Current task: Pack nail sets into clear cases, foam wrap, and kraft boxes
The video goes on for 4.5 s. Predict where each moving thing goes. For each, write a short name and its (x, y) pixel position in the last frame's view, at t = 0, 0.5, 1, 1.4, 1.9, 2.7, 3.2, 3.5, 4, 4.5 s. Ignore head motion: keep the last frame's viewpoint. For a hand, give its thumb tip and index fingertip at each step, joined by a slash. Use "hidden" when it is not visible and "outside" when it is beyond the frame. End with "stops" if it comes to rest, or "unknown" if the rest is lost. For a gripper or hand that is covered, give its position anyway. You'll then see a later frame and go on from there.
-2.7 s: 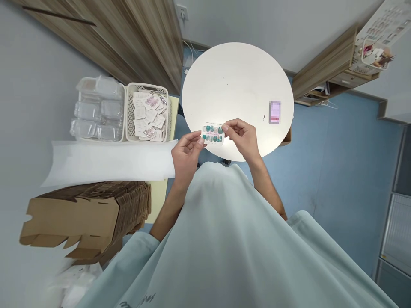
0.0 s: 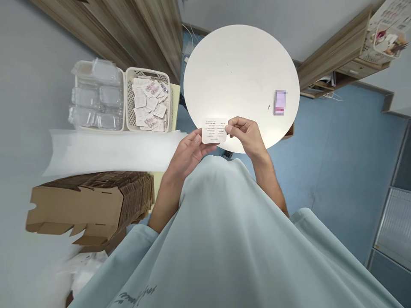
white card of teal press-on nails: (214, 131) (212, 133) (214, 137) (208, 129) (210, 130) (211, 130) (209, 130) (209, 129) (209, 124) (209, 124)
left hand: (203, 132)/(211, 129) (201, 136)/(218, 132) (216, 152)/(208, 120) (201, 131)/(190, 112) (202, 130)/(193, 114) (202, 130)/(196, 117) (202, 127)/(196, 118) (202, 126)/(200, 121) (191, 126)/(190, 118) (153, 129)/(150, 122)
right hand: (220, 124)/(227, 131) (220, 126)/(224, 129) (216, 125)/(220, 124) (210, 134)/(217, 128) (215, 131)/(222, 135) (217, 133)/(222, 136) (215, 133)/(219, 133) (215, 133)/(215, 130) (219, 131)/(218, 128) (187, 125)/(187, 121)

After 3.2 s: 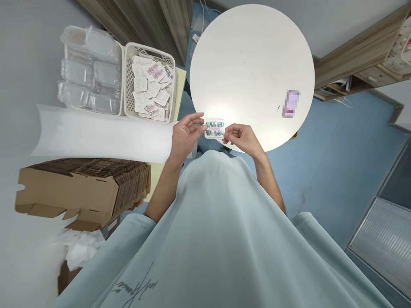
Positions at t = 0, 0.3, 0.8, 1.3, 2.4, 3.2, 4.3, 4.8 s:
white card of teal press-on nails: (215, 128) (213, 126) (214, 119) stops
clear hinged plastic case: (73, 94) (73, 94) (73, 94) (73, 94) (73, 85) (199, 126) (244, 135) (234, 138)
left hand: (208, 127)/(203, 115) (207, 124)/(205, 117) (195, 121)/(195, 112) (153, 120)/(151, 111) (99, 102)/(57, 84) (204, 141)/(194, 109) (249, 150)/(239, 126) (236, 151)/(229, 127)
right hand: (221, 136)/(225, 136) (220, 132)/(220, 129) (224, 129)/(223, 126) (192, 120)/(191, 116) (154, 122)/(154, 116) (198, 137)/(199, 105) (247, 143)/(239, 121) (239, 145)/(231, 123)

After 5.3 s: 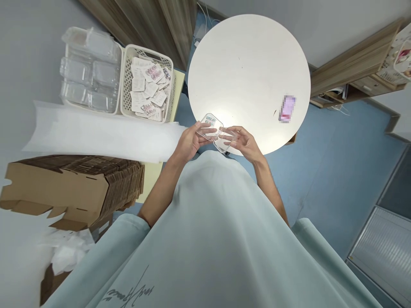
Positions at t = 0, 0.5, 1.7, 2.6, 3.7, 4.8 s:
white card of teal press-on nails: (210, 121) (210, 121) (211, 120) (233, 125) (217, 150) (217, 152)
clear hinged plastic case: (216, 133) (209, 131) (170, 140) (205, 137) (218, 143) (218, 145)
left hand: (202, 119)/(212, 125) (203, 124)/(210, 125) (163, 140)/(168, 140) (197, 131)/(200, 131) (209, 130)/(212, 130) (210, 133)/(213, 133)
right hand: (231, 145)/(225, 130) (221, 145)/(219, 132) (212, 126)/(214, 117) (235, 124)/(240, 125) (219, 149)/(220, 143) (231, 134)/(230, 129)

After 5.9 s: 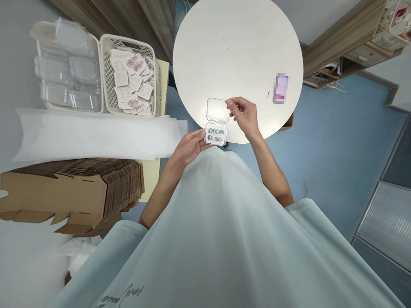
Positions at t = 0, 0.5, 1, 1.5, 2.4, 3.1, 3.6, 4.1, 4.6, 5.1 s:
white card of teal press-on nails: (216, 135) (213, 122) (214, 117) (213, 116) (214, 117) (205, 118) stops
clear hinged plastic case: (217, 122) (213, 121) (214, 116) (213, 116) (214, 116) (205, 117) stops
left hand: (208, 129)/(214, 131) (206, 120)/(211, 115) (208, 115)/(211, 114) (209, 117)/(211, 114) (209, 123)/(205, 119) (201, 122)/(199, 119) (200, 124)/(200, 120) (184, 129)/(185, 124) (141, 145)/(134, 138) (140, 144)/(143, 139)
right hand: (226, 98)/(225, 105) (221, 132)/(218, 125) (218, 130)/(217, 126) (217, 120)/(220, 128) (214, 120)/(221, 128) (206, 121)/(212, 123) (211, 124)/(210, 126) (207, 119)/(207, 120) (158, 134)/(160, 134) (148, 144)/(149, 145)

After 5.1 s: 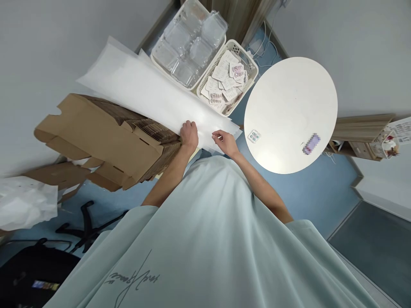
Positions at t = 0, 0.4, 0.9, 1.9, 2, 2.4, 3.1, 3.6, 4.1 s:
white card of teal press-on nails: (254, 136) (254, 136) (254, 136) hidden hidden hidden (251, 136) (259, 137) (265, 141)
clear hinged plastic case: (254, 136) (254, 136) (254, 136) hidden hidden hidden (251, 136) (259, 137) (265, 141)
white foam wrap sheet: (154, 97) (154, 97) (164, 101) (272, 126) (270, 129) (258, 131) (264, 132) stops
left hand: (196, 129)/(198, 126) (198, 132)/(202, 133) (218, 144)/(223, 144) (280, 136)/(277, 125) (279, 135)/(277, 125) (263, 135)/(261, 128) (246, 140)/(250, 130) (256, 143)/(256, 131) (262, 147)/(265, 137)
right hand: (213, 136)/(211, 136) (214, 128)/(214, 128) (225, 118)/(231, 119) (309, 153)/(304, 154) (303, 156)/(299, 157) (276, 157)/(276, 159) (280, 150)/(278, 153) (279, 154)/(278, 155) (278, 154)/(277, 156)

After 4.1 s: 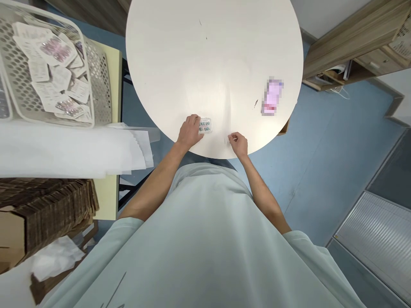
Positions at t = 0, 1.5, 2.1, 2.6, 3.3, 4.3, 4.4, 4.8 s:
white foam wrap sheet: (207, 110) (198, 103) (198, 102) (202, 104) (199, 106) (196, 100) (196, 100) (200, 107)
left hand: (203, 135)/(202, 119) (195, 129)/(196, 130) (201, 124)/(199, 118) (211, 149)/(210, 130) (204, 140)/(206, 129) (202, 118)/(202, 112) (201, 118)/(206, 112) (204, 128)/(205, 118)
right hand: (229, 135)/(229, 138) (209, 126)/(211, 126) (208, 127)/(210, 128) (206, 131)/(211, 134) (213, 136)/(207, 129) (206, 118)/(200, 116) (204, 118)/(199, 114) (205, 132)/(201, 121)

